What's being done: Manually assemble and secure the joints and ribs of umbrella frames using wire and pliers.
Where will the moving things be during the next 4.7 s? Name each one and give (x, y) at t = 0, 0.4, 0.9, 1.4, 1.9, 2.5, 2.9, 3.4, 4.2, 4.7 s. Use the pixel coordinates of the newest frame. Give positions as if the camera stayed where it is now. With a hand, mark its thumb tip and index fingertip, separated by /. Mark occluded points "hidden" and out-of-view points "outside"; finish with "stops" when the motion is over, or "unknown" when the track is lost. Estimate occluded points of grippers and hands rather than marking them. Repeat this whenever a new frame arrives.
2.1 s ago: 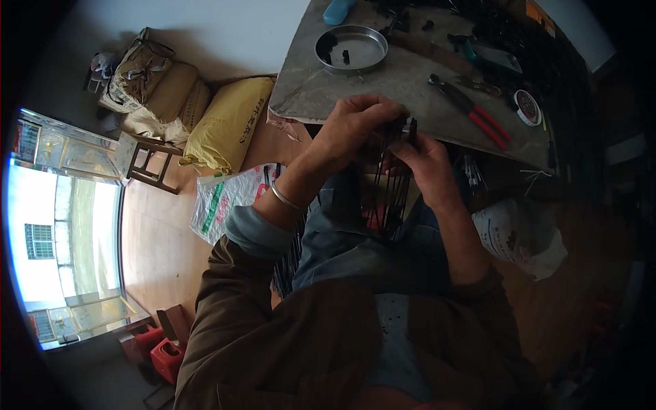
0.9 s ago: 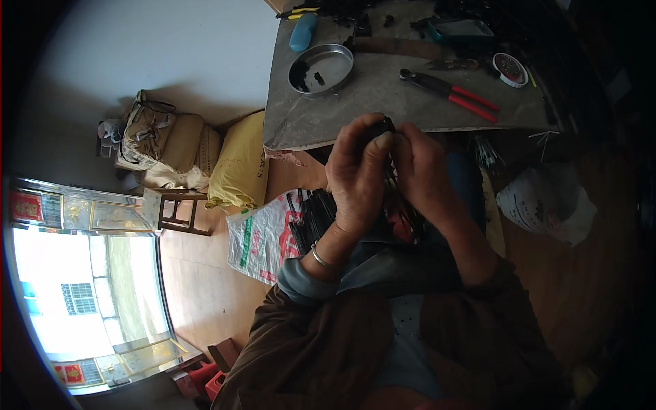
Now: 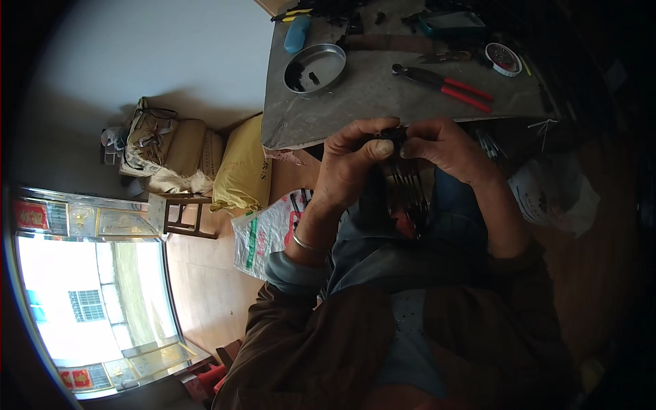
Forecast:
black folded umbrella frame: (403, 176) (409, 198) (402, 191) (403, 198) (401, 193) (407, 182) (402, 189) (394, 179) (388, 176) (383, 176)
left hand: (388, 145)/(392, 123) (399, 203)/(415, 175) (410, 163)/(410, 137) (402, 176)/(420, 153) (397, 153)/(422, 142) (392, 124)/(402, 123) (398, 136)/(385, 122) (391, 154)/(391, 139) (386, 153)/(377, 137) (378, 150)/(374, 135)
right hand: (401, 146)/(400, 151) (413, 200)/(408, 192) (405, 175)/(398, 159) (408, 182)/(404, 181) (405, 179)/(400, 181) (404, 147)/(401, 145) (393, 148)/(394, 146) (393, 154)/(394, 162) (391, 137)/(400, 135) (395, 135)/(393, 133)

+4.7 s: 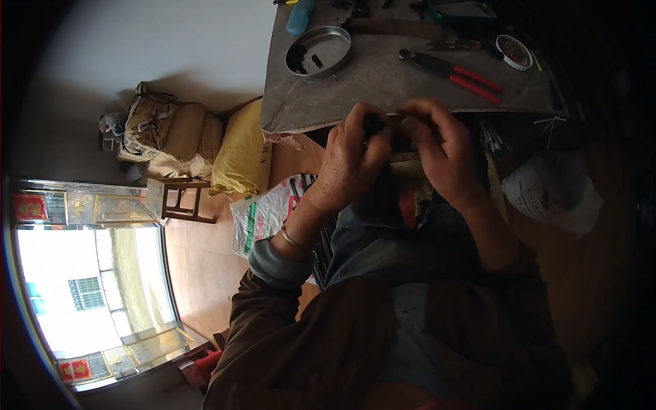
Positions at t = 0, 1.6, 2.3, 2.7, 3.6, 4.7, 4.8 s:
black folded umbrella frame: (387, 164) (364, 137) (366, 138) (378, 153) (376, 146) stops
red-handled end-cutting pliers: (450, 73) (462, 67) (428, 131) (422, 181) (432, 154) (433, 170) (434, 170)
left hand: (384, 137)/(380, 121) (325, 98)/(369, 126) (328, 92)/(373, 114) (346, 103)/(390, 133) (344, 101)/(381, 122) (336, 102)/(383, 132) (338, 101)/(385, 132)
right hand: (402, 122)/(400, 120) (457, 93)/(470, 88) (445, 145)/(446, 128) (462, 195)/(448, 192) (454, 187)/(442, 139) (452, 195)/(434, 175) (449, 195)/(432, 167)

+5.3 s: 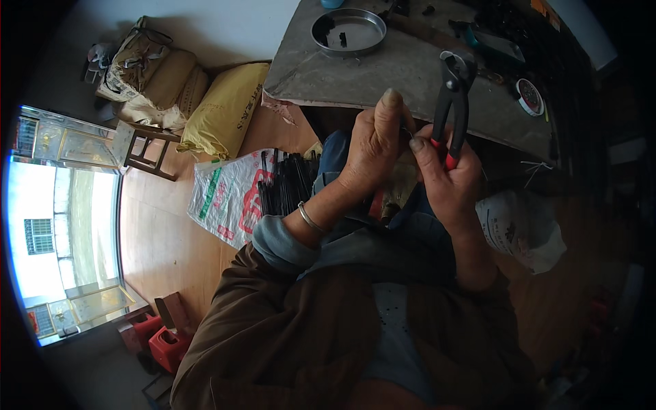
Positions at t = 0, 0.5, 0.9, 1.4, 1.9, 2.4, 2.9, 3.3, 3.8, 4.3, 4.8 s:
black folded umbrella frame: (402, 143) (403, 144) (400, 147) (401, 144) (394, 133) (395, 134) (392, 131) (393, 136) (400, 154) (401, 146) (393, 143)
red-handled end-cutting pliers: (450, 125) (450, 126) (456, 123) (451, 124) (462, 145) (461, 146) (457, 144) (453, 154) (444, 195) (445, 183) (445, 176)
left hand: (387, 87)/(410, 134) (388, 87)/(408, 132) (385, 85)/(407, 139) (385, 87)/(412, 134) (380, 78)/(408, 117) (379, 76)/(409, 110) (376, 75)/(405, 110) (378, 81)/(406, 115) (394, 99)/(415, 141) (387, 94)/(416, 135) (379, 91)/(410, 135)
right hand: (415, 140)/(416, 138) (413, 141)/(416, 140) (416, 143)/(420, 141) (414, 142)/(418, 136) (470, 164)/(487, 146) (481, 160)/(480, 141) (475, 163)/(475, 148) (460, 175)/(467, 154) (447, 235)/(441, 214) (445, 211)/(443, 199) (458, 208)/(450, 183)

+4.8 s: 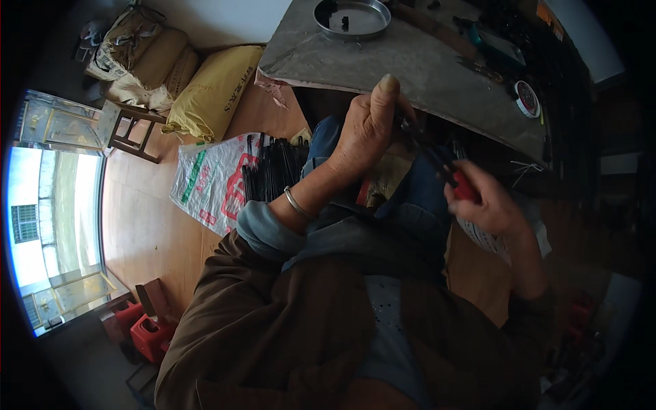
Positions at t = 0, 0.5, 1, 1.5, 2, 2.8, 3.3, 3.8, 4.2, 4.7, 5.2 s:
black folded umbrella frame: (396, 128) (397, 130) (396, 130) (394, 127) (395, 137) (374, 169) (370, 168) (392, 146) (393, 136) (408, 129) (383, 143)
red-handled end-cutting pliers: (443, 167) (448, 165) (456, 158) (452, 161) (425, 195) (418, 193) (408, 196) (533, 90) (522, 80) (544, 91) (444, 90)
left hand: (388, 73)/(412, 123) (390, 72)/(415, 124) (389, 71)/(419, 121) (386, 68)/(416, 122) (397, 75)/(420, 135) (406, 72)/(421, 140) (401, 73)/(416, 132) (390, 66)/(418, 123) (382, 60)/(412, 113) (391, 80)/(430, 113) (383, 89)/(407, 85)
right hand: (455, 201)/(447, 175) (449, 185)/(465, 168) (471, 174)/(480, 163) (464, 178)/(472, 167) (439, 228)/(429, 218) (423, 207)/(414, 224) (416, 208)/(402, 227) (531, 102)/(539, 100) (525, 93)/(530, 96) (538, 81)/(533, 90) (420, 91)/(411, 114)

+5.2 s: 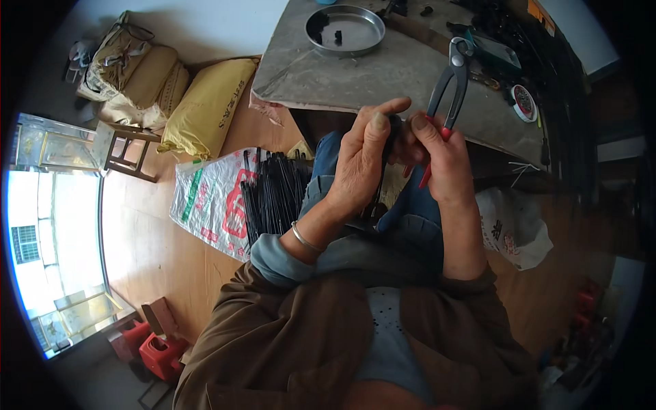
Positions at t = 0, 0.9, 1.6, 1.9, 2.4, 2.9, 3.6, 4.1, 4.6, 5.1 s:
black folded umbrella frame: (383, 169) (371, 172) (383, 160) (371, 154) (349, 188) (373, 175) (394, 169) stops
red-handled end-cutting pliers: (443, 111) (430, 109) (441, 116) (415, 135) (418, 152) (432, 199) (440, 209) (433, 215) (423, 215) (428, 212)
left hand: (381, 115)/(404, 107) (367, 113)/(398, 109) (372, 115)/(408, 116) (345, 94)/(390, 126) (341, 87)/(382, 131) (368, 91)/(398, 134) (395, 100)/(416, 144) (392, 99)/(413, 146) (386, 108)/(409, 149) (385, 104)/(408, 147)
right hand: (419, 114)/(410, 136) (402, 118)/(397, 134) (403, 124)/(395, 133) (383, 146)/(377, 131) (395, 167)/(388, 130) (422, 217)/(406, 204) (433, 222)/(415, 204) (431, 229)/(404, 214) (406, 231)/(396, 214) (416, 225)/(405, 209)

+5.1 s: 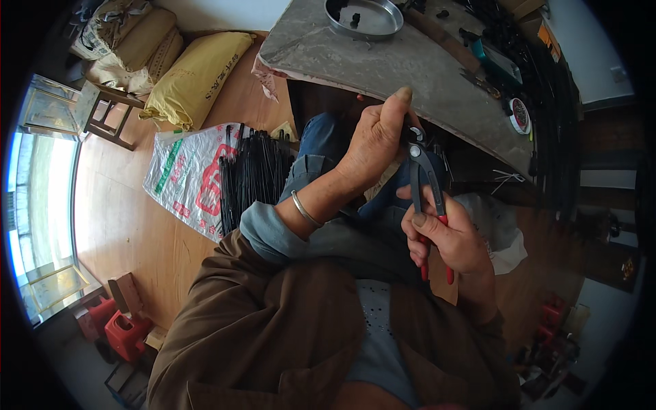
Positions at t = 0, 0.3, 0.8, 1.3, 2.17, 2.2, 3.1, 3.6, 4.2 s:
black folded umbrella frame: (398, 154) (398, 148) (386, 171) (395, 154) (393, 174) (393, 174) (389, 176) (387, 176) (416, 164)
red-handled end-cutting pliers: (428, 200) (431, 199) (431, 200) (443, 197) (453, 216) (453, 216) (434, 204) (435, 200) (427, 215)
left hand: (404, 87)/(416, 133) (411, 88)/(420, 136) (415, 91)/(421, 142) (411, 85)/(427, 138) (426, 104)/(431, 158) (426, 104)/(431, 159) (432, 95)/(432, 148) (431, 92)/(431, 145) (431, 87)/(438, 143)
right hand: (416, 211)/(404, 194) (424, 213)/(404, 194) (426, 218)/(402, 198) (440, 213)/(415, 189) (458, 225)/(423, 214) (458, 225)/(423, 214) (431, 214)/(404, 206) (434, 208)/(406, 204) (448, 230)/(402, 229)

